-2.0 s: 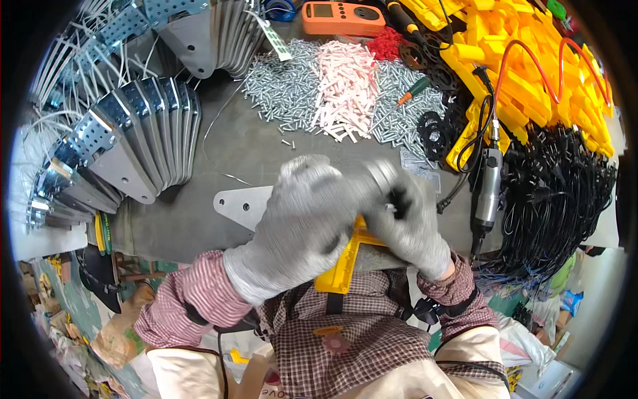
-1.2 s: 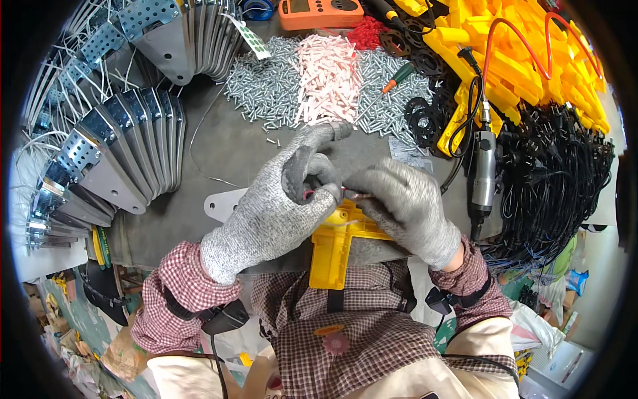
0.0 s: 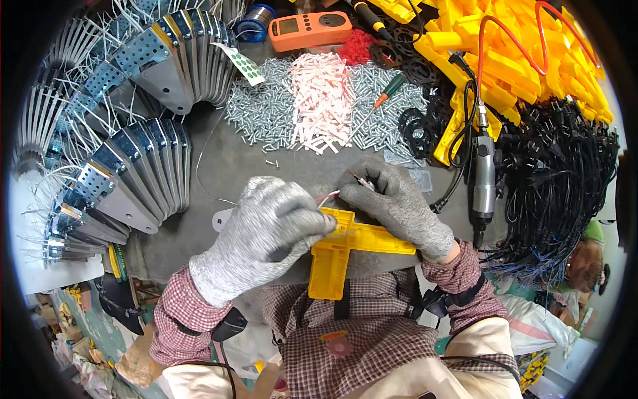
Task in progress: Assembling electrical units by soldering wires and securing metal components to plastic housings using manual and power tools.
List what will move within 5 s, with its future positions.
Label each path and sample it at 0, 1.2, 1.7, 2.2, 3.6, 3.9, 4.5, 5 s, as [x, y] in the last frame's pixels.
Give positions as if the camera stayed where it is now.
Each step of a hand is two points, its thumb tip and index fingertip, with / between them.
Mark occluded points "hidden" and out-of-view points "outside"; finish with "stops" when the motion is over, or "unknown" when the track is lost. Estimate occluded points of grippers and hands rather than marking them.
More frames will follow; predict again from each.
left hand: [309, 241]/[325, 224] [322, 236]/[327, 223] [325, 236]/[324, 213] [325, 226]/[325, 208] [329, 219]/[329, 180] [323, 238]/[341, 197] [318, 227]/[341, 197] [326, 226]/[315, 189]
right hand: [345, 190]/[342, 187] [361, 230]/[351, 207] [347, 214]/[339, 204] [350, 224]/[345, 206] [349, 219]/[349, 192] [340, 223]/[338, 208] [338, 226]/[329, 207] [354, 227]/[339, 211]

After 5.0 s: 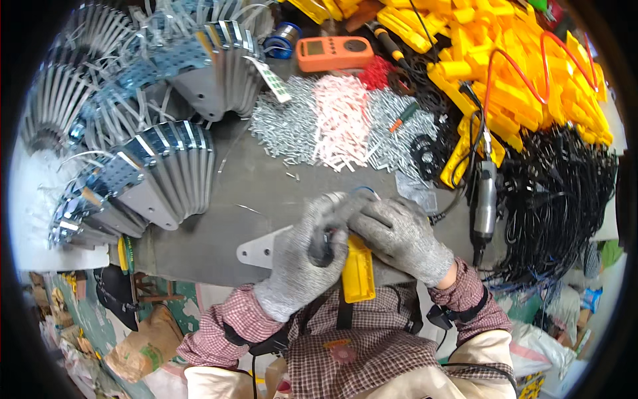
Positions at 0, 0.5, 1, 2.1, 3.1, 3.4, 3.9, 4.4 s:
black and yellow soldering iron: [390, 47] [386, 40] [411, 95] [380, 104] [422, 107] [412, 133] [413, 127] [409, 127]
thin silver solder wire: [221, 165] [254, 152] [323, 192] [335, 188] [335, 197] [349, 229] [349, 225] hidden
black power cord with lead wires: [439, 216] [417, 215] stops
left hand: [340, 236]/[333, 201] [277, 203]/[290, 191] [313, 194]/[326, 178] [315, 193]/[331, 172] [315, 208]/[335, 175] [329, 224]/[355, 193] [330, 220]/[350, 188] [292, 217]/[307, 191]
right hand: [365, 239]/[354, 223] [386, 60]/[392, 37] [413, 75]/[404, 62] [386, 92]/[374, 63] [422, 78]/[413, 72] [421, 85]/[405, 93] [419, 90]/[405, 94] [417, 91]/[403, 95]

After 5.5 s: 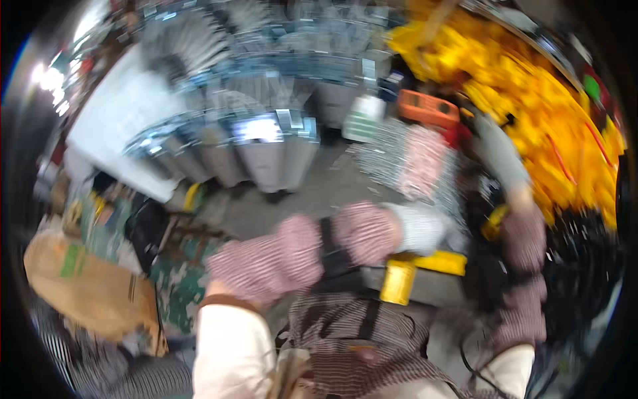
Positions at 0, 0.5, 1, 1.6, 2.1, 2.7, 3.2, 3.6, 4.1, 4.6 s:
yellow housing base with metal heating plate: [404, 264] [404, 264] [407, 259] [411, 257] [410, 251] [394, 238] [399, 242] [398, 241] [393, 233] [404, 236]
green and orange screwdriver: [470, 176] [470, 176] [470, 176] [470, 176] [470, 176] [466, 177] [491, 219] [445, 232] [432, 232] [477, 174]
black power cord with lead wires: hidden hidden [497, 257] [489, 267] [481, 269] [464, 256] stops
left hand: [428, 248]/[440, 238] [437, 249]/[441, 234] [400, 248]/[410, 235] [385, 269]/[408, 251] [398, 252]/[414, 242] [388, 265]/[400, 250] [395, 278]/[400, 255] [395, 281]/[400, 257] [424, 234]/[429, 213] [401, 261]/[413, 235]
right hand: [470, 137]/[467, 125] [465, 243]/[466, 222] [437, 253]/[435, 252] [436, 230]/[441, 227] [432, 229]/[438, 229] [481, 179]/[478, 169] [455, 234]/[461, 218] [425, 244]/[431, 232] [416, 246]/[419, 228] [471, 215]/[483, 194]

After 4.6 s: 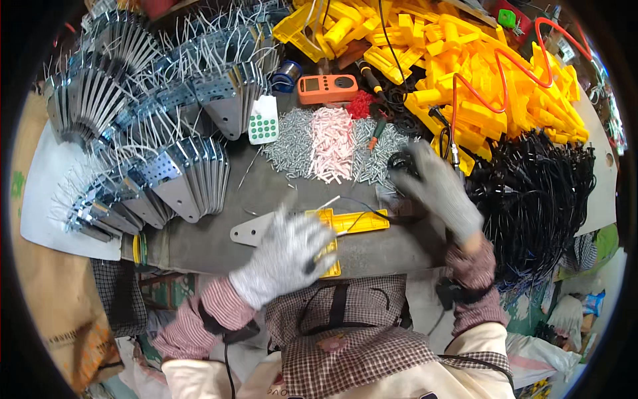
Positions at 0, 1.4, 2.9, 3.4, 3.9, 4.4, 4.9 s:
yellow housing base with metal heating plate: [327, 224] [325, 229] [326, 233] [326, 227] [317, 224] [305, 223] [310, 228]
yellow plastic housing cover: hidden hidden hidden [496, 182] [347, 228] [333, 228] [334, 230]
black power cord with lead wires: [394, 217] [400, 203] stops
left hand: [332, 250]/[334, 221] [344, 277]/[333, 249] [350, 286]/[338, 252] [348, 281]/[338, 244] [341, 277]/[338, 249] [337, 286]/[333, 241] [291, 169]/[277, 150]
right hand: [393, 181]/[400, 156] [347, 234]/[327, 218] [440, 14]/[439, 7] [448, 169]/[438, 155] [354, 223]/[357, 191] [355, 200]/[363, 196] [300, 152]/[293, 137]

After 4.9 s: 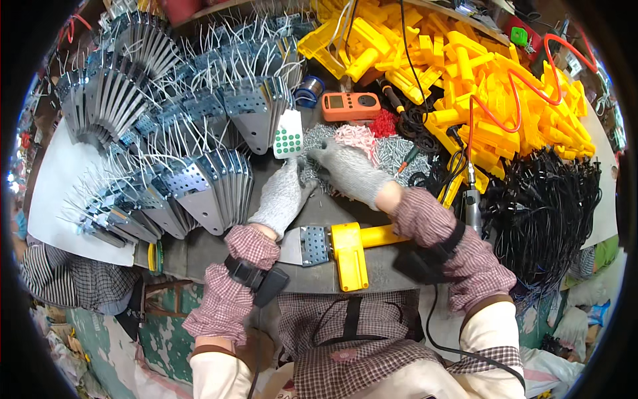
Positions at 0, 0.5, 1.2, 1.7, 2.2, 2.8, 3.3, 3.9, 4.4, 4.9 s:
yellow plastic housing cover: [353, 245] [353, 245] [355, 244] [354, 246] [352, 246] [352, 246] [352, 246] [356, 278] [355, 246] [355, 246]
left hand: [311, 185]/[297, 166] [298, 170]/[301, 159] [338, 290]/[348, 276] [333, 299]/[347, 289] [312, 179]/[300, 154] [297, 174]/[299, 160] [291, 204]/[302, 194] [392, 247]/[403, 228] [435, 286]/[455, 273] [463, 354]/[482, 342]
right hand: [321, 168]/[315, 154] [328, 149]/[328, 141] [402, 279]/[389, 269] [372, 296]/[365, 283] [326, 157]/[322, 146] [326, 143]/[321, 133] [393, 200]/[386, 192] [404, 251]/[407, 242] [401, 252]/[400, 240] [410, 240]/[411, 234]

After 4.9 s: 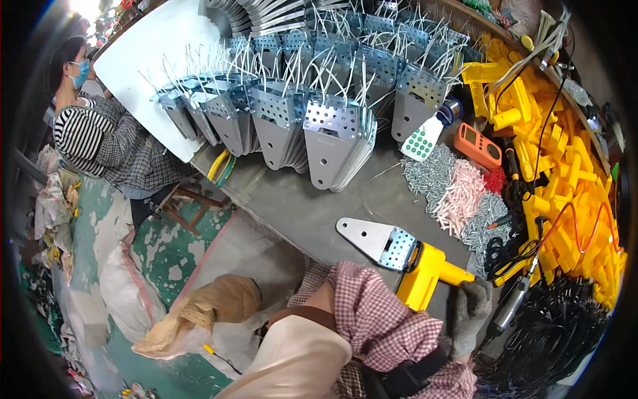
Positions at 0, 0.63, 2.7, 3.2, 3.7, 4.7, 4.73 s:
yellow housing base with metal heating plate: [415, 256] [415, 256] [415, 256] [415, 256] [415, 256] [399, 247] [399, 246]
yellow plastic housing cover: [430, 272] [430, 272] [430, 272] [430, 272] [430, 272] [407, 300] [407, 300]
silver pneumatic screwdriver: [509, 307] [509, 307] [509, 307] [509, 307] [509, 307] [555, 288] [553, 289]
left hand: outside outside outside outside outside [454, 291]/[466, 268] [454, 291]/[466, 269]

